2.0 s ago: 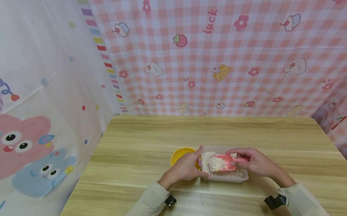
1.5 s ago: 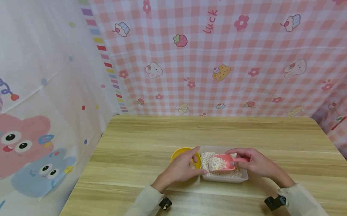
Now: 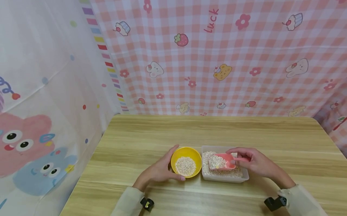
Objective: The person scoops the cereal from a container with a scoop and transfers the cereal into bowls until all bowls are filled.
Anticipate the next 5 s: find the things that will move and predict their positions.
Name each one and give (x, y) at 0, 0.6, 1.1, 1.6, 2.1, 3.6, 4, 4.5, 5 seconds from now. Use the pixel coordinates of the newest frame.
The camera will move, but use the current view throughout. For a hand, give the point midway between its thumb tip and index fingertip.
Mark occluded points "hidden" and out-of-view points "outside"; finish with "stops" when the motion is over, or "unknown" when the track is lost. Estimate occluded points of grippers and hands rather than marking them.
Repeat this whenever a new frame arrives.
pink plastic scoop: (227, 161) (227, 161) (226, 160) (219, 154) (208, 149) (202, 150) stops
right hand: (227, 155) (227, 155) (226, 154) (221, 149) (209, 145) (202, 146) stops

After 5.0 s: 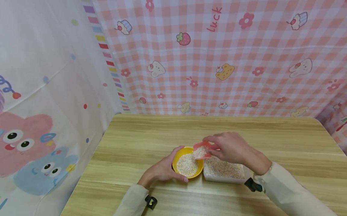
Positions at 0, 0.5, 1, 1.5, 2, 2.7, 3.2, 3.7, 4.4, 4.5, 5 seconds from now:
pink plastic scoop: (204, 150) (204, 151) (204, 152) (213, 153) (219, 162) (230, 166) (238, 163) (238, 166) (233, 168) (232, 168) (229, 168)
left hand: (185, 159) (185, 159) (185, 159) (185, 159) (185, 159) (192, 150) (206, 157) stops
right hand: (203, 145) (203, 148) (202, 148) (211, 149) (217, 157) (228, 161) (237, 159) (235, 161) (229, 163) (227, 163) (224, 164)

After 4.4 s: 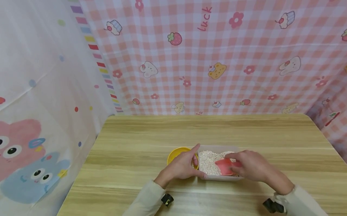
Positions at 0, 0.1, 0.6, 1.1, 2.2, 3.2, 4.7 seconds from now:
left hand: (201, 156) (201, 156) (201, 156) (201, 156) (201, 156) (197, 153) (179, 158)

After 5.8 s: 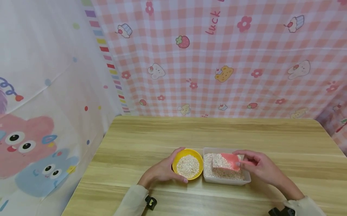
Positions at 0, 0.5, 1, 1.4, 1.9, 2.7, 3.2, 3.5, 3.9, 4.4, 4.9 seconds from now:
pink plastic scoop: (230, 162) (231, 154) (227, 150) (218, 148) (207, 149) (200, 154) (201, 156) stops
right hand: (231, 157) (233, 149) (229, 145) (220, 143) (208, 144) (200, 149) (201, 150) (201, 151) (201, 151) (200, 152) (199, 153)

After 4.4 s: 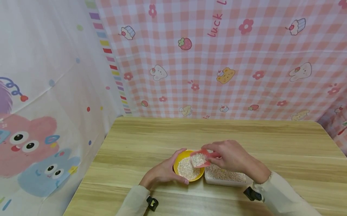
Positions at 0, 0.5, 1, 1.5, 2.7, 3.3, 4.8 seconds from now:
pink plastic scoop: (203, 158) (202, 159) (201, 160) (200, 162) (222, 158) (235, 161) (234, 163)
right hand: (202, 153) (201, 154) (200, 156) (199, 159) (222, 154) (233, 157) (231, 159)

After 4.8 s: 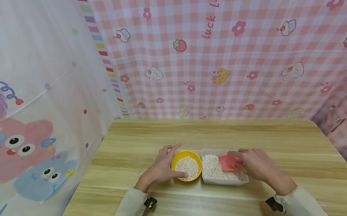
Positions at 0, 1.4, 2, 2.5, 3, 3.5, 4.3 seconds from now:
pink plastic scoop: (230, 162) (229, 161) (227, 166) (226, 169) stops
left hand: (184, 157) (204, 160) stops
right hand: (228, 158) (227, 157) (223, 160) (223, 163) (221, 164) (224, 163) (223, 161)

